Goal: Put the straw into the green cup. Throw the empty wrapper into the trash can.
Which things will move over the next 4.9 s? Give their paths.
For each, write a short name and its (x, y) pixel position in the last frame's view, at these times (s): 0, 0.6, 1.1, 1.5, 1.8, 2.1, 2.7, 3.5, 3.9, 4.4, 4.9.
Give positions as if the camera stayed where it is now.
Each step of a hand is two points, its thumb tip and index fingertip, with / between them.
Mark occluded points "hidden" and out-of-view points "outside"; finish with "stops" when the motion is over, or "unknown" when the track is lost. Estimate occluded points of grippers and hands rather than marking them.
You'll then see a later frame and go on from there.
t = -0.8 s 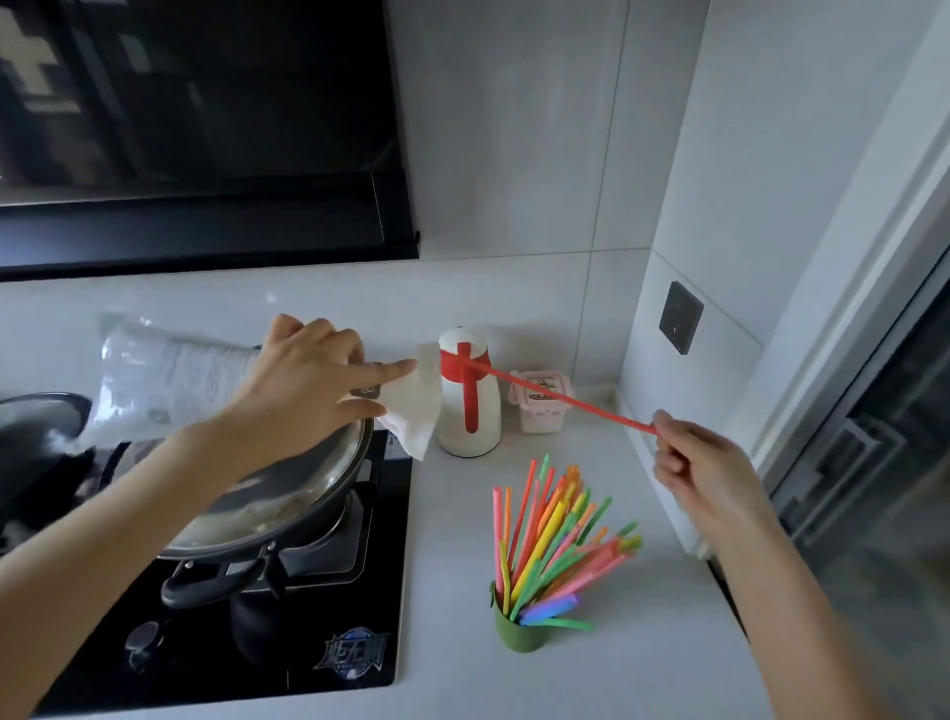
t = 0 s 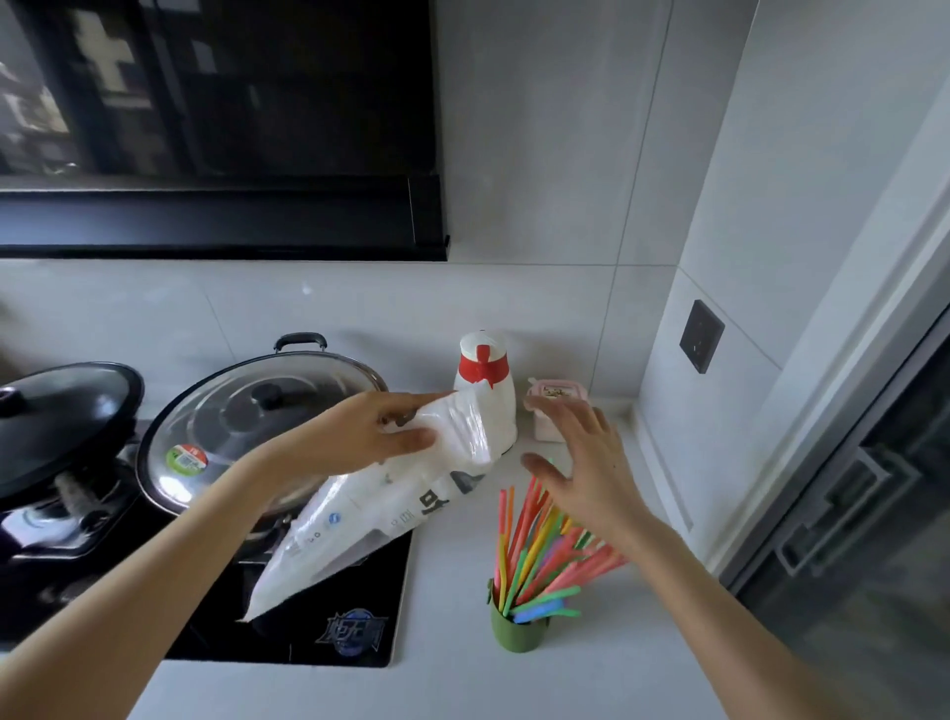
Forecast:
white plastic straw wrapper: (378, 497) (416, 653) outside outside outside outside outside outside outside outside outside
left hand: (444, 436)/(465, 397) (460, 644)/(456, 522) outside outside outside outside outside outside outside outside outside
right hand: (520, 453)/(524, 400) (470, 526)/(506, 495) (492, 611)/(513, 561) outside outside outside outside outside outside outside outside

